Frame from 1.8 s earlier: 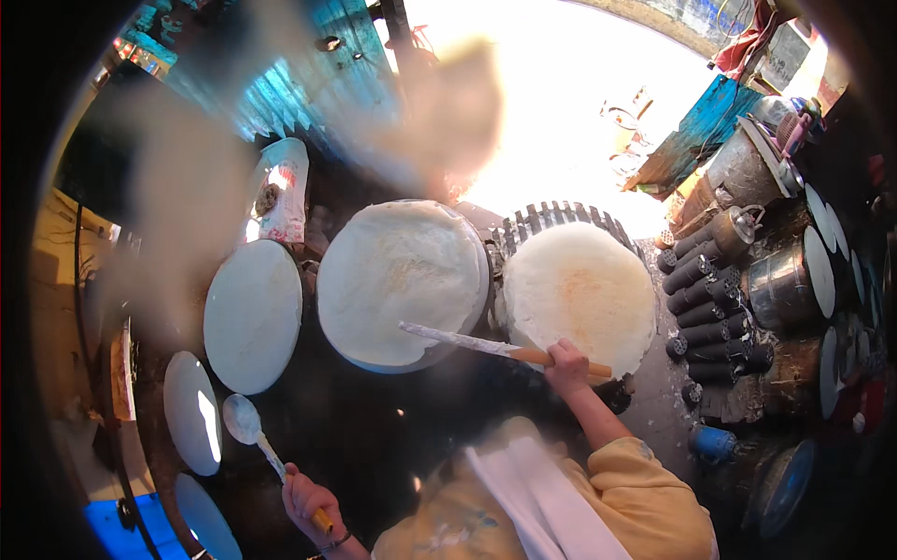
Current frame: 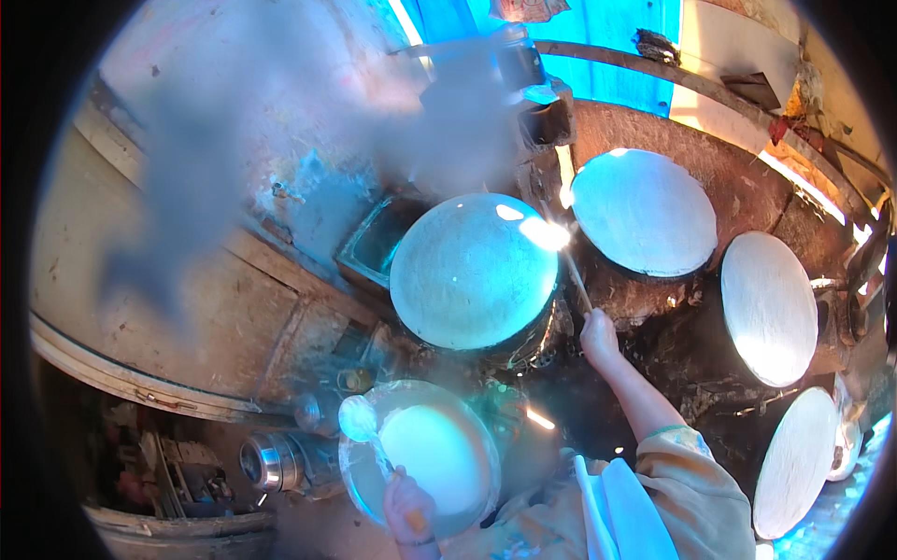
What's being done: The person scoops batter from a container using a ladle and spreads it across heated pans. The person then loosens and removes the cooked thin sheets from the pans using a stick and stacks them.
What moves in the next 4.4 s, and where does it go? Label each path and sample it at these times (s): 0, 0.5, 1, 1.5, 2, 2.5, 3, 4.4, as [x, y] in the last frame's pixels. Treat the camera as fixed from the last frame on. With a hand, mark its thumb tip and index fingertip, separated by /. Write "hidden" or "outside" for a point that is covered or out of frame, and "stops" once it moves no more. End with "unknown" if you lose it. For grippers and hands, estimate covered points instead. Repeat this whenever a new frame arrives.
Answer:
metal ladle with yellow handle: [381, 459] [367, 490] [426, 458] [501, 479] [444, 491] [295, 525] [328, 520] [485, 287]
long flat wooden spreading stick: [576, 280] [525, 324] [457, 411] [498, 444] [476, 466] [344, 485] [326, 449] [536, 302]
left hand: [394, 474]/[395, 469] [381, 500]/[379, 493] [438, 475]/[437, 474] [516, 502]/[518, 500] [468, 518]/[467, 509] outside [345, 537]/[345, 527] [496, 326]/[493, 300]
right hand: [587, 309]/[589, 319] [527, 361]/[531, 366] [484, 427]/[478, 413] [506, 438]/[513, 434] [533, 460]/[514, 460] [425, 486]/[394, 480] [404, 479]/[382, 467] [555, 364]/[555, 353]

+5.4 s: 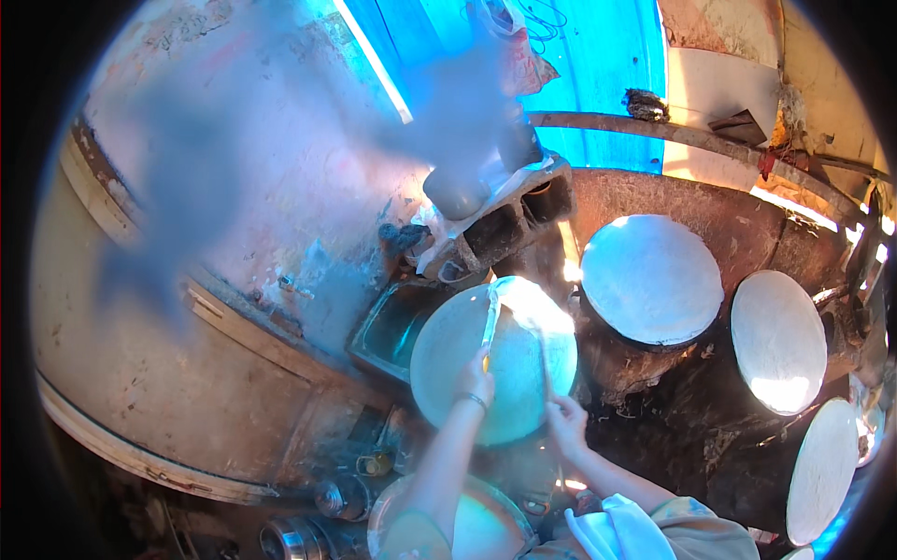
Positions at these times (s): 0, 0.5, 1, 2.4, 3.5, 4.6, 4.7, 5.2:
metal ladle with yellow handle: [489, 333] [451, 346] [426, 398] [374, 489] [382, 496] [389, 553] outside outside
long flat wooden spreading stick: [547, 375] [532, 374] [537, 349] [509, 314] [530, 348] [495, 446] [531, 441] [546, 438]
left hand: [486, 367]/[487, 342] [454, 377]/[449, 356] [446, 432]/[433, 412] [414, 521]/[398, 500] [430, 534]/[408, 506] outside/[407, 556] outside outside
right hand: [548, 398]/[549, 392] [533, 381]/[533, 378] [527, 352]/[529, 347] [542, 314]/[539, 313] [548, 329]/[545, 331] [513, 475]/[510, 477] [538, 460]/[535, 465] [553, 452]/[551, 461]

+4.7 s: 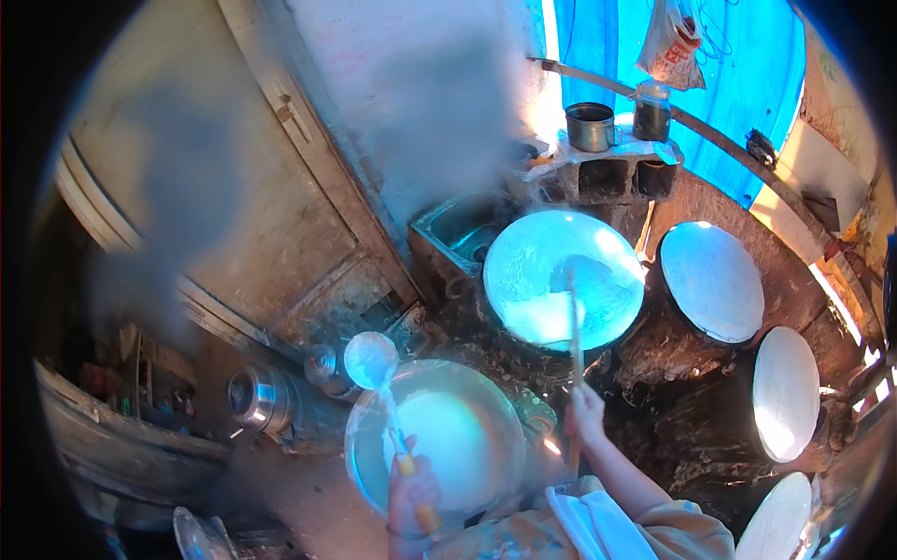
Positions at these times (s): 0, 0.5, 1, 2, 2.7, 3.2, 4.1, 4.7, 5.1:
metal ladle with yellow handle: [395, 427] [396, 444] [422, 411] [459, 391] [463, 387] [518, 326] [517, 309] [489, 356] [465, 401]
long flat wooden spreading stick: [576, 364] [589, 367] [612, 354] [608, 329] [603, 322] [610, 312] [567, 285] [644, 284] [614, 345]
left hand: [418, 473]/[413, 437] [412, 475]/[412, 447] [435, 450]/[440, 421] [462, 423]/[472, 397] [466, 432]/[475, 403] [507, 393]/[522, 355] [532, 330]/[540, 318] [484, 385]/[497, 377] [465, 435]/[477, 423]
right hand: [574, 385]/[569, 389] [589, 384]/[584, 392] [613, 376]/[607, 376] [611, 333]/[610, 323] [614, 324]/[609, 327] [626, 330]/[624, 334] [579, 346]/[581, 330] [644, 298]/[643, 296] [615, 363]/[616, 354]

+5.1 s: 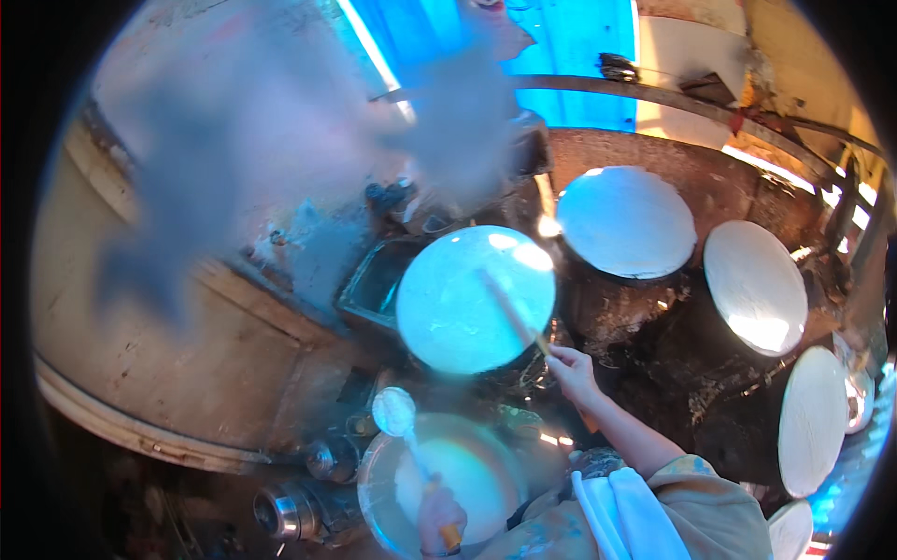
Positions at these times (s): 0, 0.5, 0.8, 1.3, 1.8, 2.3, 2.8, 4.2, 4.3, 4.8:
metal ladle with yellow handle: [418, 459] [405, 395] [589, 365] [723, 347] [739, 387] [791, 451] [793, 510] [510, 527] [507, 534] [403, 550]
long flat wooden spreading stick: [538, 340] [567, 394] [714, 376] [778, 510] hidden hidden outside [580, 509] [566, 523] [497, 521]
thin round cooked sheet: [790, 531] [790, 531] [790, 531] [790, 531] hidden outside stops
left hand: [434, 487]/[437, 473] [431, 435]/[432, 412] [580, 406]/[601, 388] [703, 375]/[721, 368] [713, 411]/[729, 411] [772, 462]/[783, 464] [775, 520]/[783, 524] [524, 544]/[525, 538] [519, 551]/[523, 544] outside
right hand: [547, 356]/[546, 346] [581, 430]/[581, 410] [705, 421]/[705, 423] [767, 513]/[766, 523] unknown

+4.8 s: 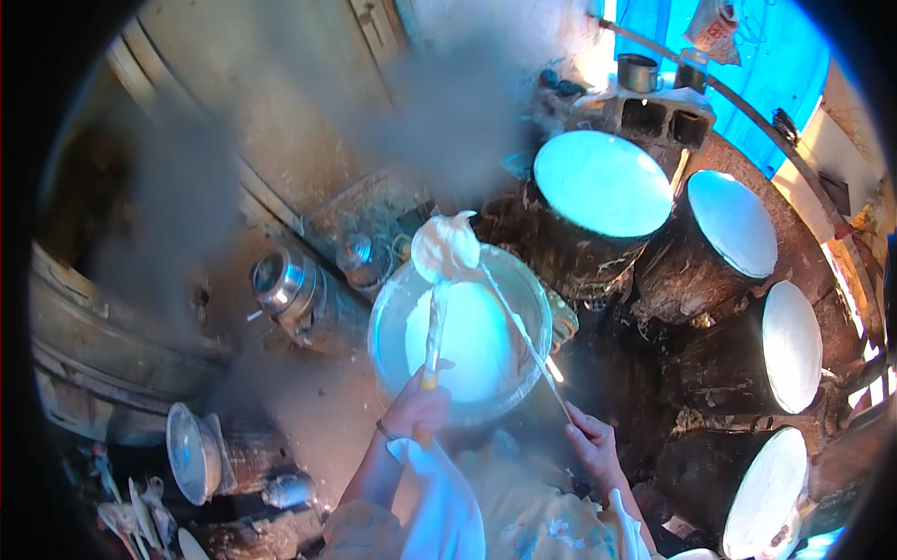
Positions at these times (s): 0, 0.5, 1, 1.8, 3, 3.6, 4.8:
metal ladle with yellow handle: [436, 325] [578, 323] outside outside [695, 538] [725, 528] [744, 521]
long flat wooden spreading stick: [535, 353] [623, 377] outside outside outside outside outside
left hand: [443, 387]/[449, 364] [546, 360]/[565, 350] outside outside [680, 519]/[694, 525] [694, 527]/[704, 525] [704, 536]/[720, 527]
right hand: [568, 424]/[569, 401] [614, 423]/[625, 409] outside outside outside outside outside

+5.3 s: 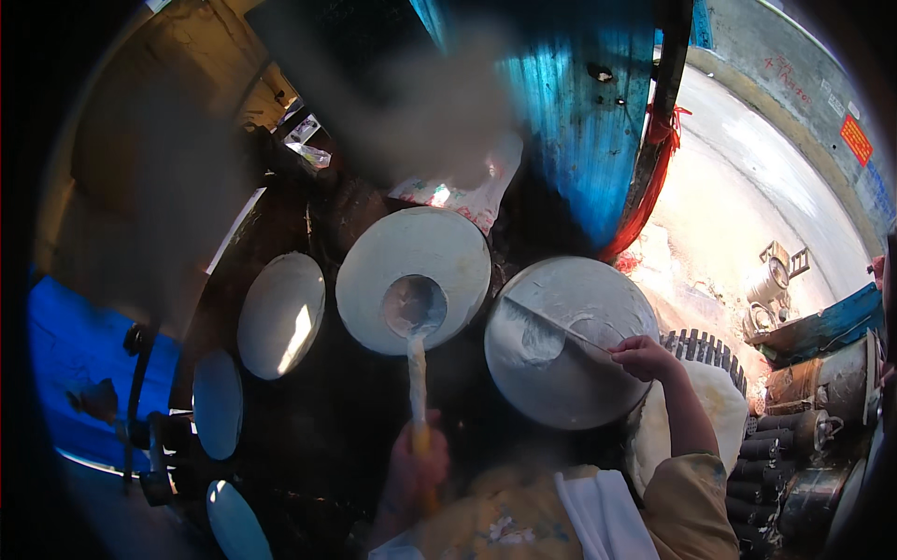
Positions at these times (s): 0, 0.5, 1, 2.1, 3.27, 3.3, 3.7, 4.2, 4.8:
metal ladle with yellow handle: [418, 388] [431, 392] [426, 427] [405, 495] [432, 462] [433, 461] [444, 464] [434, 472] [411, 458]
long flat wooden spreading stick: [577, 337] [571, 383] [577, 404] [600, 427] [640, 378] [640, 371] [601, 383] [620, 409] [616, 383]
left hand: [440, 446]/[435, 409] [453, 454]/[449, 418] [443, 483]/[443, 450] [424, 539]/[424, 510] [441, 503]/[446, 476] [442, 502]/[447, 475] [451, 502]/[455, 478] [442, 513]/[448, 485] [417, 495]/[421, 468]
right hand: [617, 356]/[613, 354] [628, 390]/[623, 387] [616, 426]/[609, 418] [588, 445]/[581, 449] [633, 412]/[636, 400] [633, 401]/[637, 389] [595, 400]/[599, 387] [604, 431]/[608, 417] [623, 407]/[617, 396]

